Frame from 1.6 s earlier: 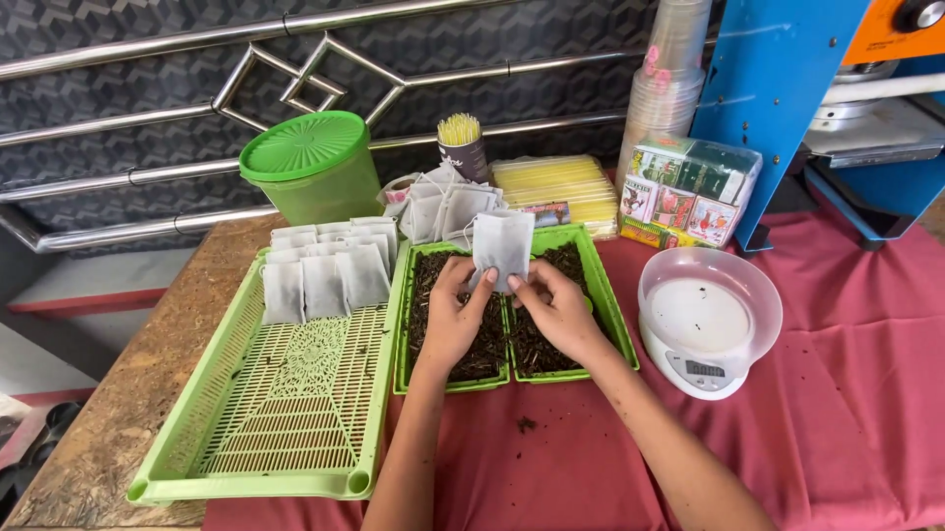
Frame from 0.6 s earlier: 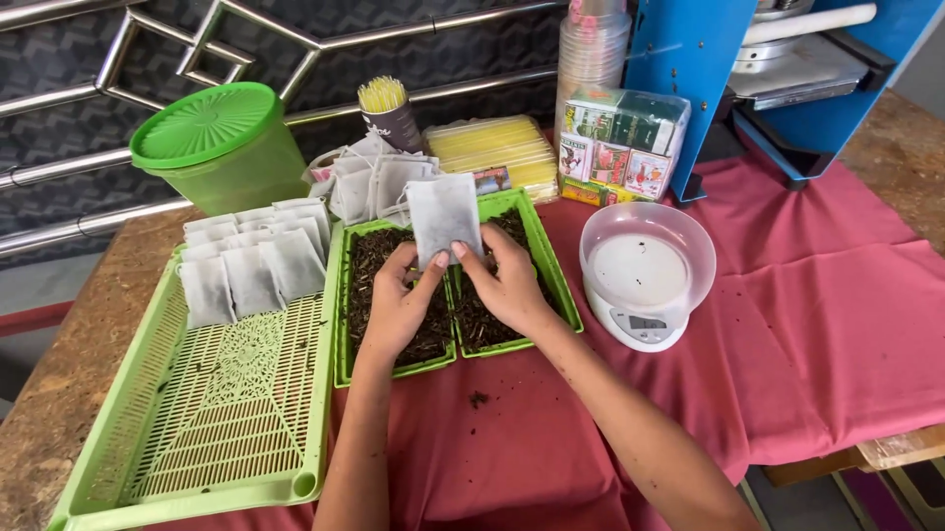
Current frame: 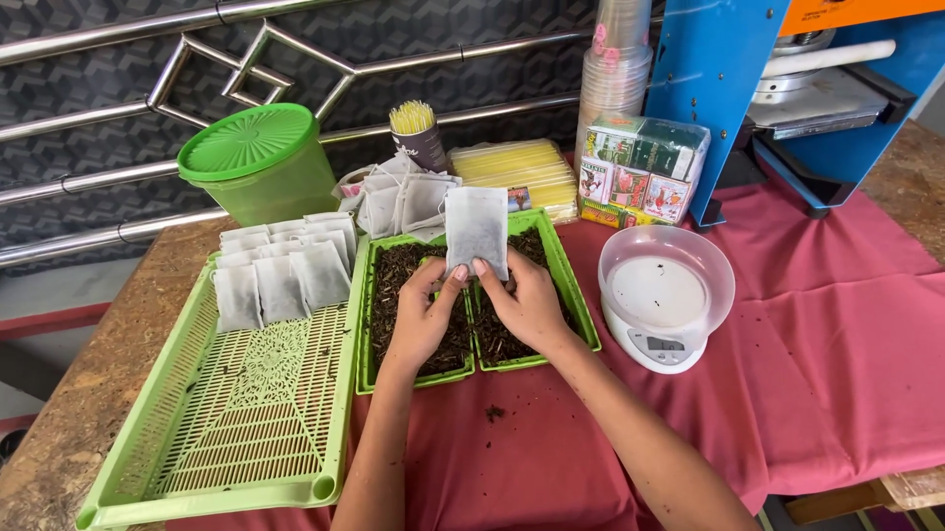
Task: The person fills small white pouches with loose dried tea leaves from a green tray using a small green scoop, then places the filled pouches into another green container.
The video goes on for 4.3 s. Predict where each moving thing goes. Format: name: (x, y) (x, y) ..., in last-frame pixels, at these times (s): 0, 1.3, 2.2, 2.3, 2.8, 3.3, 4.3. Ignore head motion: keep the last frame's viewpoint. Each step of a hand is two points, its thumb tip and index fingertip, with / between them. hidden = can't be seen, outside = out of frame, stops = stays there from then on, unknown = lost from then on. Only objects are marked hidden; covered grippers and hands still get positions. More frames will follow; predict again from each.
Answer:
white tea pouch: (477, 232) (459, 261) (474, 259) (473, 257) (457, 241) stops
left hand: (459, 266)/(472, 272) (457, 261)/(460, 260) (476, 279)/(488, 280) (473, 277)/(486, 269) (458, 263)/(472, 265) (467, 267)/(478, 288) (454, 260)/(461, 270)
right hand: (479, 261)/(478, 256) (469, 266)/(486, 285) (486, 254)/(491, 278) (485, 255)/(490, 275) (474, 262)/(493, 291) (480, 255)/(502, 293) (480, 257)/(487, 292)

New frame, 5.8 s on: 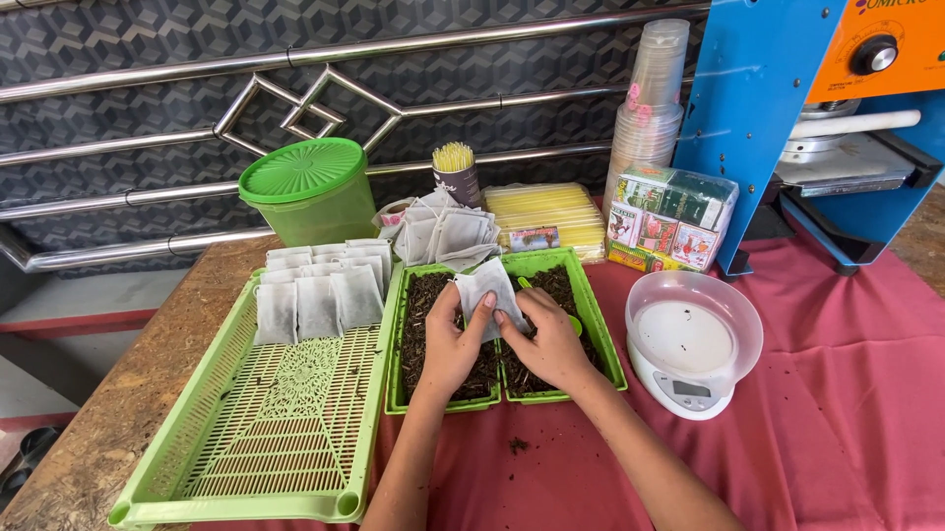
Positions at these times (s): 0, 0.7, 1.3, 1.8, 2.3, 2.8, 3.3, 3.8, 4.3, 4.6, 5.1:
white tea pouch: (489, 298) (484, 303) (510, 283) (495, 267) (479, 290) (484, 298) (496, 299) (499, 269) (518, 265) (507, 262) (494, 277)
left hand: (487, 295)/(487, 296) (489, 294)/(489, 293) (518, 311)/(518, 299) (495, 293)/(506, 295) (485, 291)/(487, 293) (481, 290)/(479, 298) (494, 292)/(487, 291) (494, 295)/(499, 295) (504, 320)/(495, 275) (495, 311)/(499, 287) (505, 307)/(508, 290)
right hand: (502, 311)/(520, 331) (497, 316)/(510, 327) (524, 288)/(534, 314) (503, 298)/(526, 326) (486, 324)/(501, 340) (500, 318)/(510, 329) (503, 304)/(506, 310) (503, 304)/(501, 294) (505, 303)/(524, 322) (494, 314)/(507, 311) (505, 304)/(507, 269)

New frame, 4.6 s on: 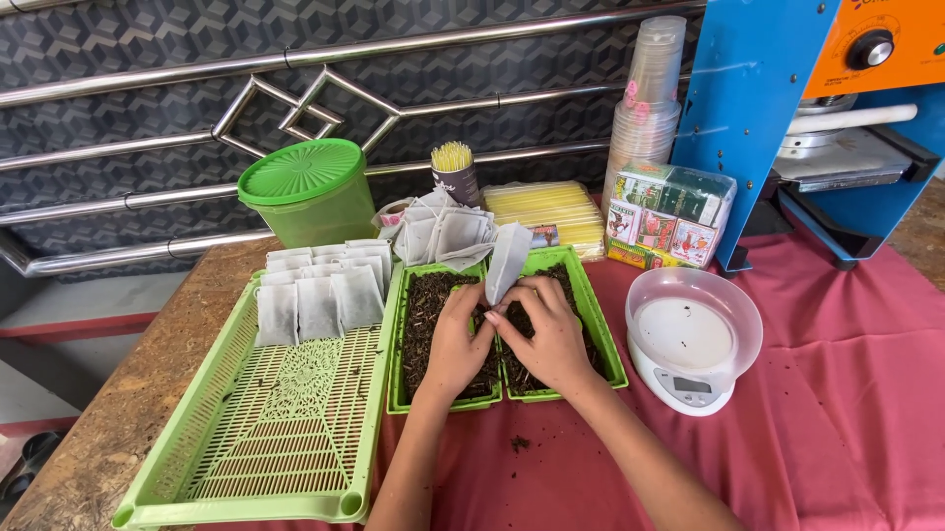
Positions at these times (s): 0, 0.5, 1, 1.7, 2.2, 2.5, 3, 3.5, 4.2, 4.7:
white tea pouch: (506, 261) (493, 276) (494, 279) (505, 302) (504, 305) (509, 284) (519, 277) (526, 277) (500, 275) (497, 268)
left hand: (495, 310)/(498, 286) (505, 305)/(508, 289) (489, 299)/(493, 274) (497, 311)/(498, 285) (494, 313)/(500, 288) (495, 310)/(501, 293) (519, 319)/(510, 282) (512, 317)/(515, 285) (484, 291)/(479, 282) (485, 292)/(491, 285)
right hand: (494, 313)/(507, 310) (504, 302)/(506, 268) (508, 303)/(513, 280) (520, 316)/(524, 295) (517, 312)/(522, 296) (524, 296)/(540, 276) (535, 288)/(539, 265) (544, 287)/(530, 269) (505, 304)/(525, 295) (498, 315)/(510, 288)

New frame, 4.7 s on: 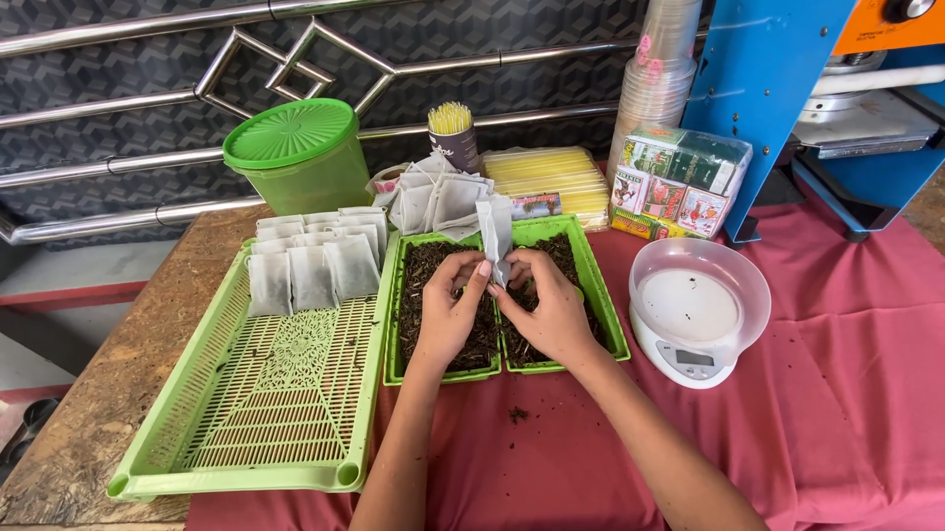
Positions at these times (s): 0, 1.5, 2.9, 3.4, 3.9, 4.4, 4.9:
white tea pouch: (496, 237) (485, 239) (500, 253) (503, 257) (507, 240) (518, 230) (513, 231)
left hand: (484, 263)/(490, 255) (484, 265)/(482, 269) (471, 261)/(470, 242) (493, 272)/(493, 261) (494, 271)/(498, 265) (482, 266)/(497, 275) (472, 264)/(486, 272)
right hand: (497, 287)/(510, 259) (509, 276)/(518, 284) (536, 257)/(534, 263) (524, 262)/(549, 223) (509, 262)/(520, 284) (523, 263)/(516, 263) (518, 271)/(507, 262)

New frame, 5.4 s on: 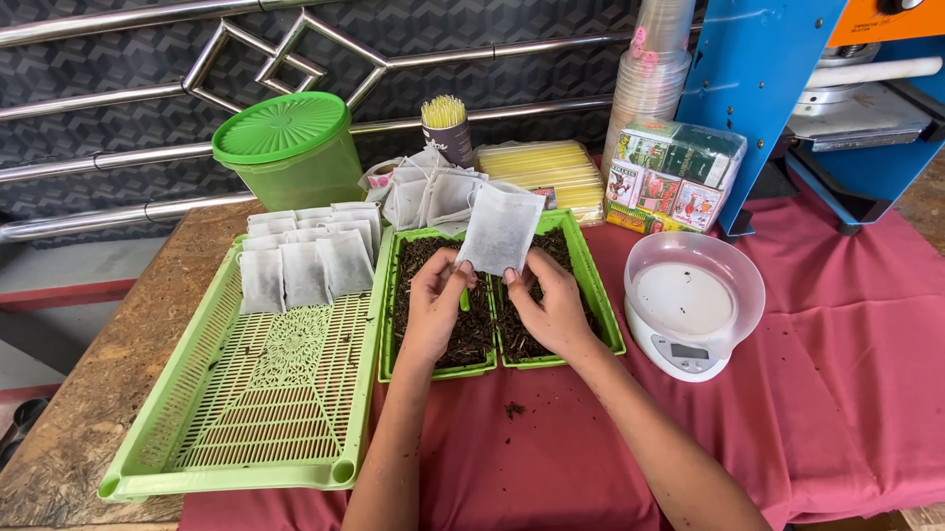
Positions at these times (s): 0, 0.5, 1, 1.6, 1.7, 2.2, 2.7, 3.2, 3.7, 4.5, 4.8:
white tea pouch: (501, 230) (488, 243) (492, 259) (496, 261) (494, 262) (496, 274) (499, 274) (500, 277) (506, 255) (493, 228) (494, 227)
left hand: (465, 264)/(474, 273) (476, 266)/(483, 261) (484, 273)/(485, 277) (493, 276)/(494, 263) (496, 275)/(495, 264) (489, 278)/(490, 284) (487, 270)/(489, 268) (490, 273)/(492, 271) (501, 279)/(503, 269) (484, 262)/(492, 264) (487, 264)/(492, 264)
right hand: (509, 265)/(509, 280) (506, 274)/(513, 293) (501, 264)/(505, 277) (503, 259)/(502, 274) (503, 263)/(505, 276) (501, 263)/(503, 282) (507, 262)/(506, 277) (504, 271)/(505, 264) (514, 259)/(520, 256) (508, 259)/(511, 284) (509, 256)/(513, 281)

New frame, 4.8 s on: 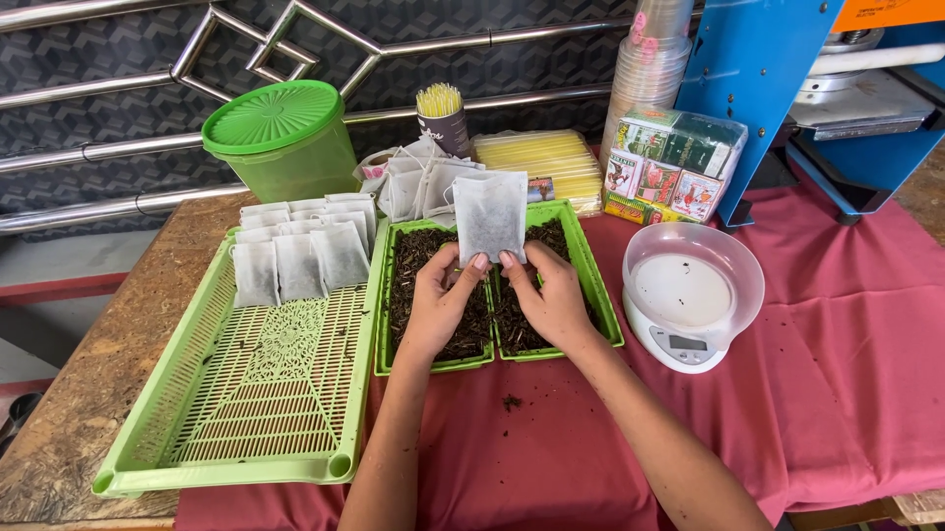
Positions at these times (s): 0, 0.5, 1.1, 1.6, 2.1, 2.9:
white tea pouch: (490, 218) (490, 219) (477, 231) (481, 248) (511, 241) (493, 222)
left hand: (484, 256)/(489, 256) (483, 255)/(489, 258) (479, 253)/(482, 240) (474, 253)/(479, 249) (500, 269)/(499, 267) (477, 253)/(489, 258)
right hand: (506, 248)/(510, 273) (506, 250)/(511, 276) (496, 262)/(511, 283) (500, 265)/(503, 267) (526, 245)/(518, 222) (500, 263)/(496, 269)

